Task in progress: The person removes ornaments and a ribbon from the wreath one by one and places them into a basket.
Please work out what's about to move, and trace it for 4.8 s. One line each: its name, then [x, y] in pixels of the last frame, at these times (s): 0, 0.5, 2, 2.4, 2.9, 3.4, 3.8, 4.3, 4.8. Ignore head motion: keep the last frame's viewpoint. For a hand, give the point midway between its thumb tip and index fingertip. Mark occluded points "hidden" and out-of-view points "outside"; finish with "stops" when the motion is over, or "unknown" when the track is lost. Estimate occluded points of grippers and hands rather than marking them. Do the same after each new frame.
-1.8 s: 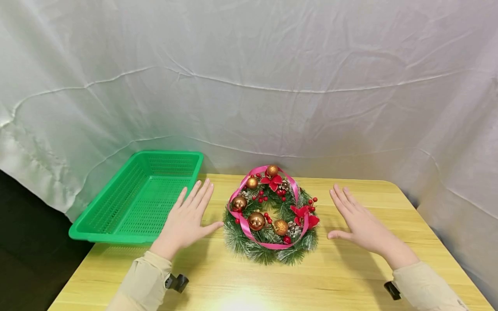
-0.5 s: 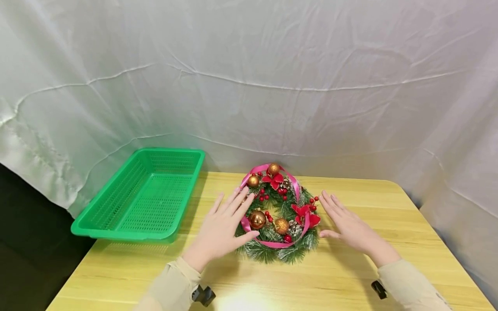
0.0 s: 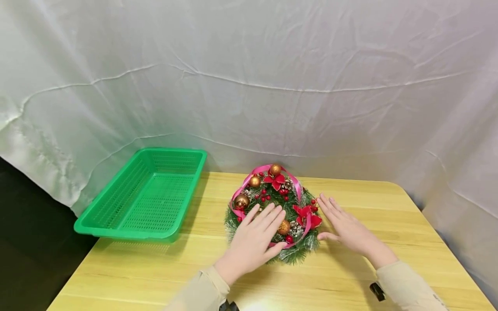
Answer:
small glittery gold ball ornament: [284, 227] [286, 227] [283, 217] [256, 201] [216, 195] [188, 200] [168, 198] [156, 206] [153, 228]
left hand: [286, 227] [291, 226] [287, 215] [259, 199] [220, 194] [191, 199] [171, 197] [159, 204] [157, 204]

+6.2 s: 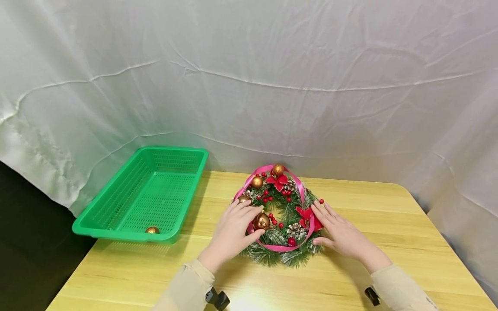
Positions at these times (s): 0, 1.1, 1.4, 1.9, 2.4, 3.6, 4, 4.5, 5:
large shiny bronze ball ornament: [261, 222] [259, 213] [244, 203] [220, 196] [192, 195] [168, 192] [172, 199] [168, 228] [168, 228]
left hand: [265, 219] [264, 211] [249, 201] [224, 194] [197, 193] [172, 191] [176, 197] [175, 193] [197, 185]

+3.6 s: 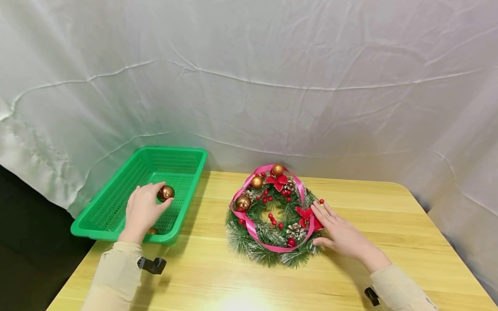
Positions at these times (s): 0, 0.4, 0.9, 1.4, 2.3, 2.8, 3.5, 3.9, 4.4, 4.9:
large shiny bronze ball ornament: [166, 194] [170, 200] [165, 231] stops
large shiny bronze ball ornament: [242, 203] [242, 203] [242, 203] [242, 203] [243, 203] [243, 203] [243, 197] [234, 186] [203, 179] [176, 187]
left hand: [171, 192] [175, 197] [174, 193] [195, 186] [248, 200] [248, 201] [248, 194] [239, 184] [209, 175] [182, 183]

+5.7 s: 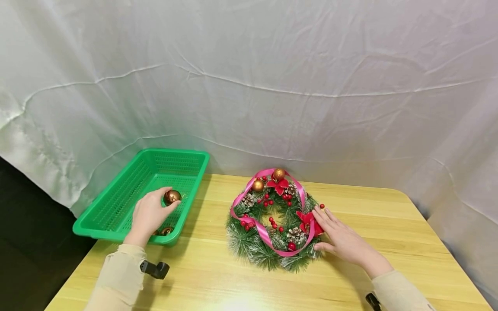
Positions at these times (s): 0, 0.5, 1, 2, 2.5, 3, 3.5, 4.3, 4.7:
large shiny bronze ball ornament: [173, 198] [173, 206] [132, 220] stops
small matte gold ball ornament: [258, 186] [258, 186] [258, 186] [258, 186] [258, 186] [258, 184] [257, 185] [259, 180] [258, 175]
left hand: [178, 194] [179, 202] [179, 197] [234, 182] [256, 184] [263, 184] [263, 185] [263, 179] [262, 173]

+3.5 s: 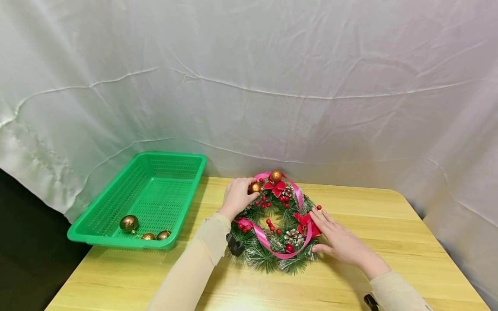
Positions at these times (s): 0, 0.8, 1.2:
small matte gold ball ornament: [254, 187] [256, 182] [255, 177]
left hand: [260, 187] [260, 181] [259, 175]

